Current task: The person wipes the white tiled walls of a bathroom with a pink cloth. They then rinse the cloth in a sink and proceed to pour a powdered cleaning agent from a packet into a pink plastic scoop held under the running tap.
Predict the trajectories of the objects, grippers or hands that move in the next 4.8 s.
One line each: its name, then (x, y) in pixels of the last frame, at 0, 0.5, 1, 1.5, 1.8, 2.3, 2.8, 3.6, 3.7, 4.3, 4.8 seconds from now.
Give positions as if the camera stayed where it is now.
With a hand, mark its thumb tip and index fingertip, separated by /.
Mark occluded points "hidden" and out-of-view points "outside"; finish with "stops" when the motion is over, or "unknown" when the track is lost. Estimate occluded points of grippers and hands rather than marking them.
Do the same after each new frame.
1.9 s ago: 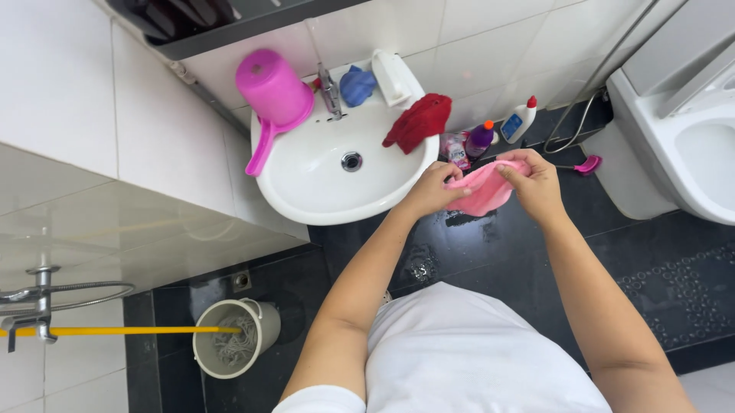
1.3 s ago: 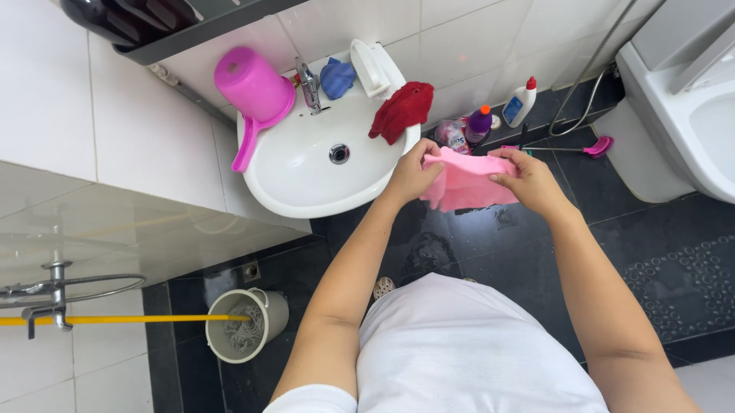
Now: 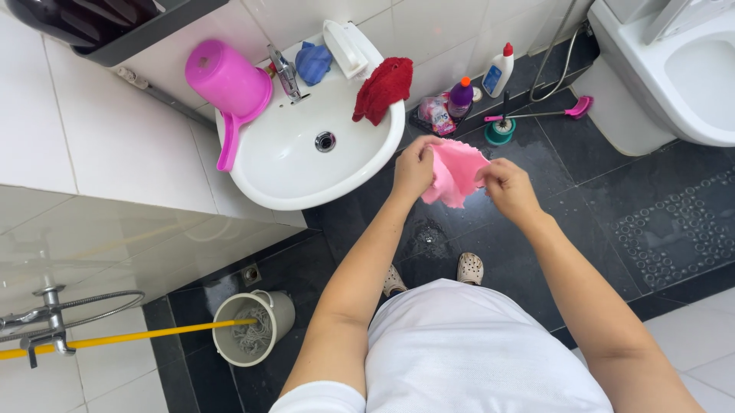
pink cloth: (454, 172) (448, 164) (449, 173) (431, 160) (416, 172) (402, 164) (394, 162) (401, 134) (403, 134) (400, 123) (396, 119)
left hand: (430, 150)/(439, 142) (430, 159)/(437, 144) (413, 167)/(404, 159) (390, 135)/(382, 115) (387, 151)/(360, 122) (369, 164)/(370, 150) (355, 137)/(359, 126) (395, 150)/(392, 138) (398, 155)/(392, 138) (407, 152)/(389, 132) (420, 155)/(419, 146)
right hand: (485, 175)/(479, 174) (453, 185)/(459, 178) (474, 154)/(473, 148) (473, 137)/(461, 127) (430, 163)/(435, 138) (415, 167)/(409, 144) (411, 156)/(421, 149) (400, 133)/(395, 125) (402, 133)/(397, 125) (418, 139)/(404, 127) (433, 157)/(426, 147)

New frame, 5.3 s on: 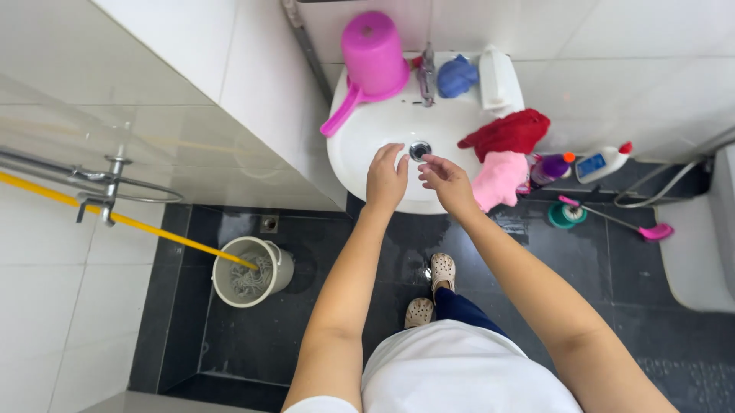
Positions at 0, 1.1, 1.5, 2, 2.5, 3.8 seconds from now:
pink plastic scoop: (374, 57) (386, 88) (415, 143) (420, 155) (421, 139) (421, 139)
left hand: (407, 155)/(402, 144) (351, 137)/(345, 117) (368, 169)/(373, 167) (397, 173)/(391, 164) (559, 251)/(561, 243) (652, 200)/(651, 195)
right hand: (425, 169)/(424, 156) (403, 137)/(399, 130) (430, 171)/(445, 160) (450, 199)/(450, 182) (578, 265)/(578, 252) (668, 207)/(662, 202)

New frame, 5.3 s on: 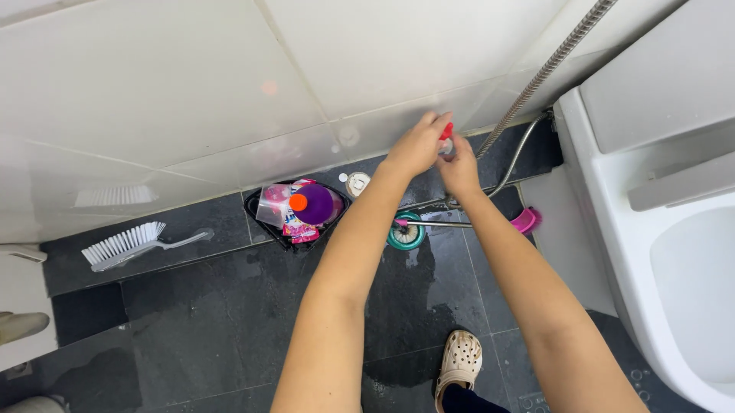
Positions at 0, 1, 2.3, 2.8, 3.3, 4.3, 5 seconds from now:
white bottle with red cap: (446, 142) (442, 163) stops
purple bottle with orange cap: (315, 204) (362, 206) (427, 110) stops
pink Surf detergent packet: (299, 223) (299, 223) (318, 222) (321, 214) (283, 246) hidden hidden
clear plastic cup: (273, 205) (273, 205) (300, 214) (309, 223) (277, 274) outside hidden
left hand: (445, 143)/(451, 114) (364, 208)/(346, 191) (314, 247)/(276, 213) (317, 239)/(278, 221) (285, 284)/(262, 268) unknown
right hand: (432, 157)/(443, 129) (366, 226)/(364, 191) (330, 239)/(339, 229) (328, 220)/(333, 214) (280, 278)/(274, 247) unknown

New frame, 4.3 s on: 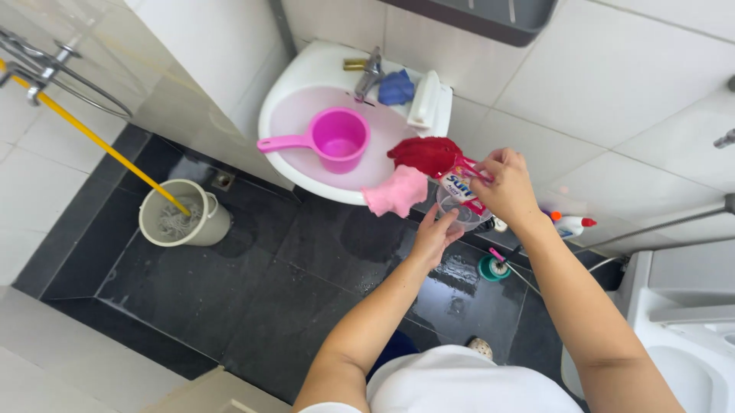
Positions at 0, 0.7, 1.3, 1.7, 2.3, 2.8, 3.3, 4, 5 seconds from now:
pink Surf detergent packet: (462, 188) (402, 153) (335, 74) (326, 80) (334, 109) (338, 115) (322, 111) (329, 121) (325, 118)
clear plastic cup: (456, 211) (392, 165) (332, 96) (323, 74) stops
left hand: (455, 212)/(445, 201) (391, 167)/(373, 157) (326, 98)/(319, 103) (301, 83)/(303, 89) (319, 107)/(323, 106) (315, 110)/(317, 107) (302, 99)/(301, 98) (307, 105)/(307, 103) (306, 118)/(291, 93)
right hand: (476, 182)/(478, 168) (411, 150)/(415, 139) (342, 47)/(342, 52) (335, 67)/(335, 69) (345, 99)/(348, 96) (355, 127)/(354, 128) (366, 143)/(371, 135) (353, 136)/(363, 119) (345, 120)/(349, 117)

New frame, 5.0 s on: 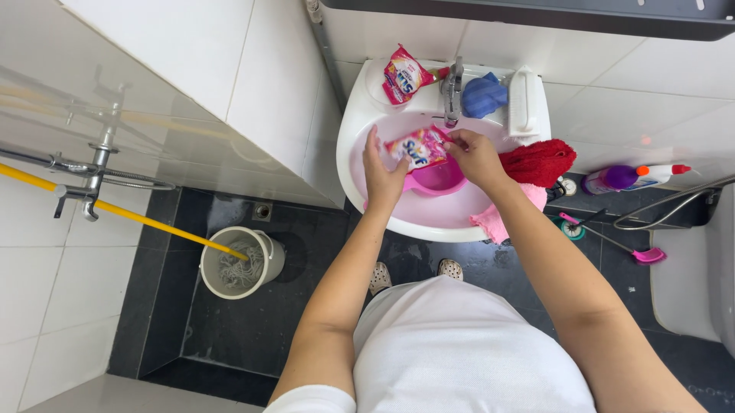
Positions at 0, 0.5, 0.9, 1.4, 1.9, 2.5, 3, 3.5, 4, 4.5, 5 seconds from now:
pink plastic scoop: (436, 174) (436, 174) (436, 174) (436, 174) (436, 174) (436, 174) (436, 174) (447, 155) (447, 156) (440, 159) (449, 147)
pink Surf detergent packet: (418, 148) (425, 142) (427, 140) (430, 142) (404, 72) (410, 67) stops
chrome tap lever: (457, 72) (457, 72) (457, 72) (457, 72) (457, 72) (473, 67) (485, 67) (474, 66) stops
left hand: (409, 159)/(384, 130) (417, 138)/(406, 113) (413, 131)/(413, 135) (415, 132)/(415, 137) (384, 76)/(385, 65) (449, 132)/(452, 132) (462, 131)/(468, 128) (427, 141)/(422, 139) (430, 130)/(431, 124) (449, 129)/(453, 126) (421, 126)/(422, 114)
right hand: (446, 146)/(447, 141) (440, 142)/(440, 137) (434, 143)/(437, 135) (440, 145)/(447, 140) (443, 102)/(452, 91) (473, 94)/(475, 82) (490, 106)/(498, 96) (447, 130)/(446, 130) (443, 140)/(445, 139) (464, 137)/(453, 135) (432, 121)/(430, 130)

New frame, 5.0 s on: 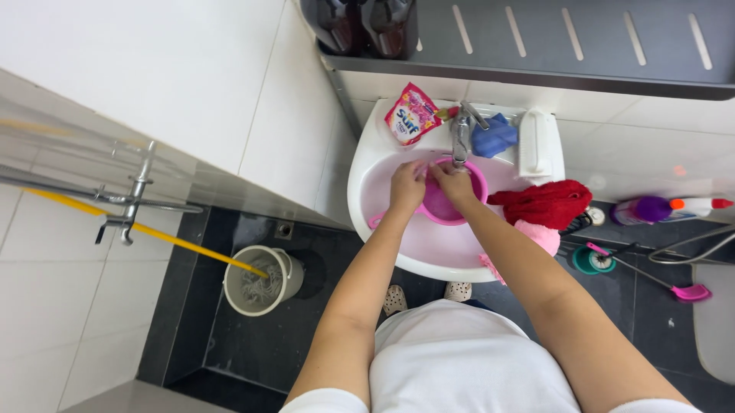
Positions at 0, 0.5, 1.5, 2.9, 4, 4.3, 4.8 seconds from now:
left hand: (422, 171)/(423, 160) (428, 179)/(428, 165) (429, 178)/(428, 166) (459, 169)/(466, 169) (429, 174)/(439, 165) (452, 171)/(456, 167) (434, 173)/(436, 162)
right hand: (434, 164)/(432, 172) (440, 168)/(438, 177) (453, 152)/(443, 168) (476, 176)/(475, 169) (456, 195)/(455, 183) (454, 180)/(456, 165) (434, 180)/(436, 178)

